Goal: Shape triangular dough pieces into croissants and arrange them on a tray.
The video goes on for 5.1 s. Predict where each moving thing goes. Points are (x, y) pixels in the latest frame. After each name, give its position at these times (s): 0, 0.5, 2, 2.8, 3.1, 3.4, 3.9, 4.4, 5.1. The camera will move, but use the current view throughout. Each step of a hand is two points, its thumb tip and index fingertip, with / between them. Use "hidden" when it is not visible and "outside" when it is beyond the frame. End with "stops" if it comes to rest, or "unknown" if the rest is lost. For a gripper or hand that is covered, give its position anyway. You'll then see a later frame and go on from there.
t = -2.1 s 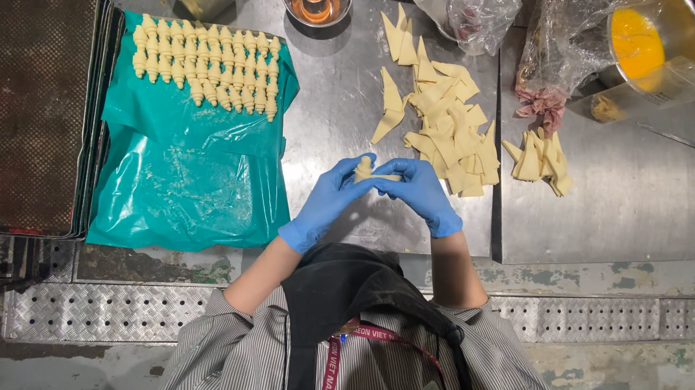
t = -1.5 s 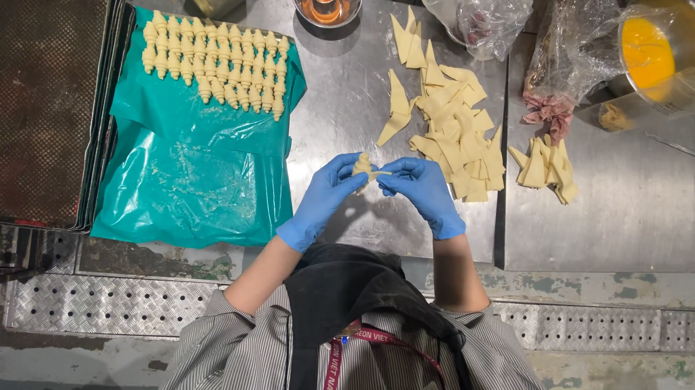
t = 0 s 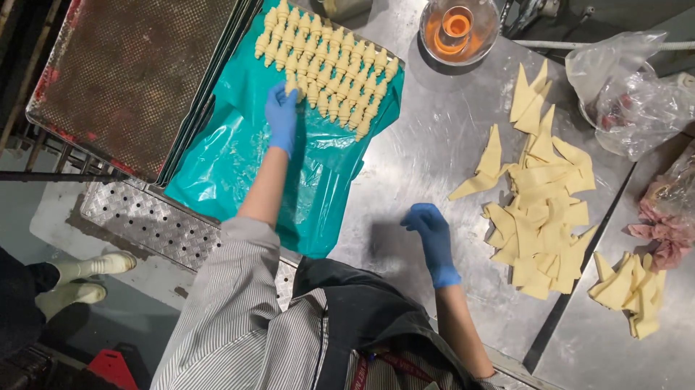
croissant dough piece: (474, 185) (474, 185) (417, 256) (413, 235) (409, 230) (404, 232) stops
left hand: (296, 90)/(285, 82) (306, 103)/(292, 89) (419, 280)/(425, 275) (407, 267)/(407, 270) (406, 262)/(405, 266) (402, 259)/(399, 264) (397, 269)/(373, 263) (391, 266)/(391, 260) (386, 260)/(385, 255)
right hand: (413, 217)/(412, 211) (467, 201)/(480, 195) (417, 264)/(406, 252) (427, 193)/(417, 193) (426, 182)/(414, 186) (417, 184)/(416, 173) (423, 226)/(429, 209) (396, 267)/(397, 261) (397, 264)/(402, 262)

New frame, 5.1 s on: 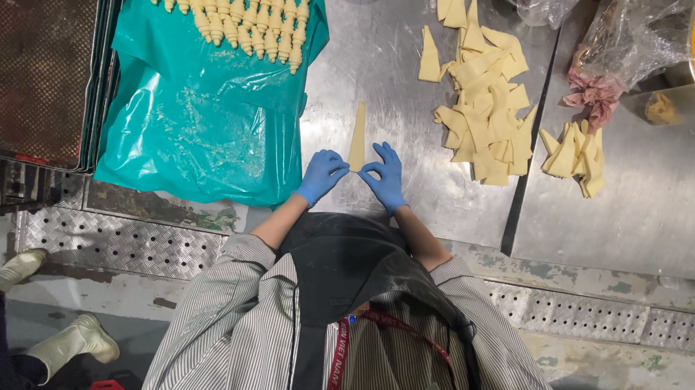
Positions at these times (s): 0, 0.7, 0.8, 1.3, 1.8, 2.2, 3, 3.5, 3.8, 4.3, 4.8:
croissant dough piece: (357, 145) (357, 139) (358, 140) (358, 139) (358, 133) (374, 132) (379, 149) (383, 154) (386, 153) stops
left hand: (348, 171)/(346, 168) (352, 161)/(351, 148) (353, 160)/(351, 144) (355, 160)/(360, 151) (350, 158)/(363, 150) (371, 138)/(373, 124) (382, 158)/(385, 134) (377, 156)/(385, 138) (384, 158)/(388, 135) (392, 163)/(393, 139) (389, 165)/(390, 137)
right hand: (359, 173)/(364, 171) (354, 166)/(360, 162) (355, 165)/(361, 162) (357, 157)/(362, 156) (382, 145)/(373, 146) (400, 129)/(388, 120) (402, 158)/(400, 157) (414, 160)/(413, 152) (407, 160)/(408, 148) (402, 164)/(408, 152) (401, 169)/(403, 156)

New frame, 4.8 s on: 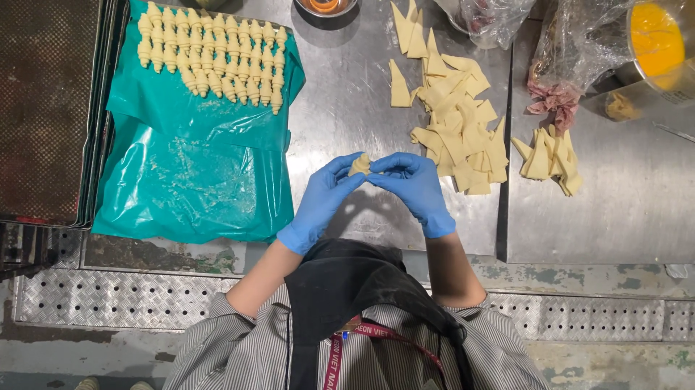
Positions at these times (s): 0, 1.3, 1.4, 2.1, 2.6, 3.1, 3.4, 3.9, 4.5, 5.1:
croissant dough piece: (361, 166) (348, 163) (346, 161) (179, 78) (178, 85) stops
croissant dough piece: hidden hidden hidden hidden hidden (392, 84) (410, 109) (356, 176) (346, 176) (348, 179)
left hand: (362, 180)/(362, 156) (342, 165)/(354, 152) (338, 159)/(351, 148) (189, 77)/(174, 72) (199, 82)/(172, 73) (308, 164)/(303, 151) (314, 146)/(309, 131) (363, 182)/(377, 179) (350, 192)/(357, 201) (351, 202)/(361, 207)
right hand: (375, 183)/(375, 172) (358, 166)/(364, 159) (354, 159)/(358, 153) (349, 141)/(348, 121) (393, 114)/(402, 101) (391, 89)/(400, 78) (399, 105)/(401, 100) (394, 148)/(387, 141) (344, 172)/(337, 173) (343, 142)/(339, 145)

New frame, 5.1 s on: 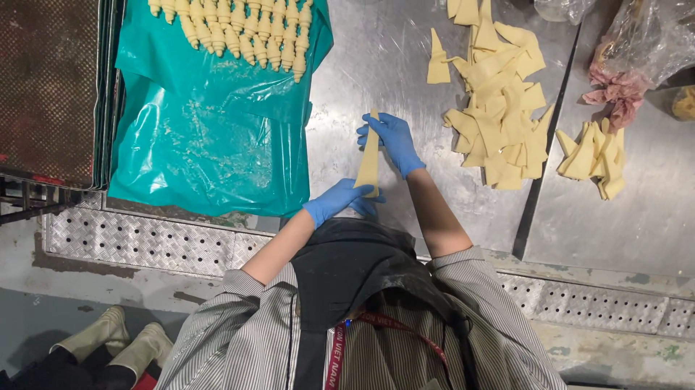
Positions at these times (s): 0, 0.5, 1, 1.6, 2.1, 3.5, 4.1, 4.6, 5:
croissant dough piece: (369, 163) (365, 164) (359, 164) (360, 154) (362, 158) (365, 150) (363, 151) (365, 150) (383, 159)
left hand: (370, 187)/(380, 192) (367, 188)/(371, 195) (365, 190)/(343, 198) (357, 188)/(355, 183) (354, 185)/(351, 179) (360, 173)/(359, 159) (359, 168)/(360, 153) (365, 170)/(373, 158) (376, 160)/(382, 144)
right hand: (369, 121)/(363, 122) (366, 111)/(362, 112) (363, 113)/(365, 103) (361, 187)/(363, 179) (363, 188)/(364, 182) (362, 173)/(369, 172) (362, 171)/(367, 168) (387, 162)/(384, 157) (391, 167)/(385, 176)

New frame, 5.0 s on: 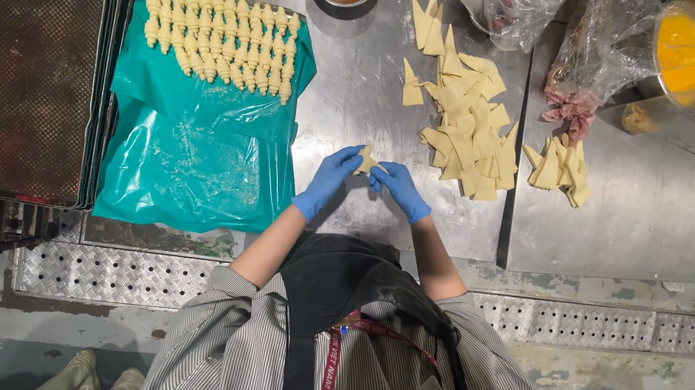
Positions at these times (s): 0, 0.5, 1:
left hand: (361, 161)/(366, 148) (359, 161)/(363, 144) (374, 169)/(376, 147)
right hand: (375, 169)/(370, 179) (394, 170)/(396, 175) (396, 169)/(400, 172)

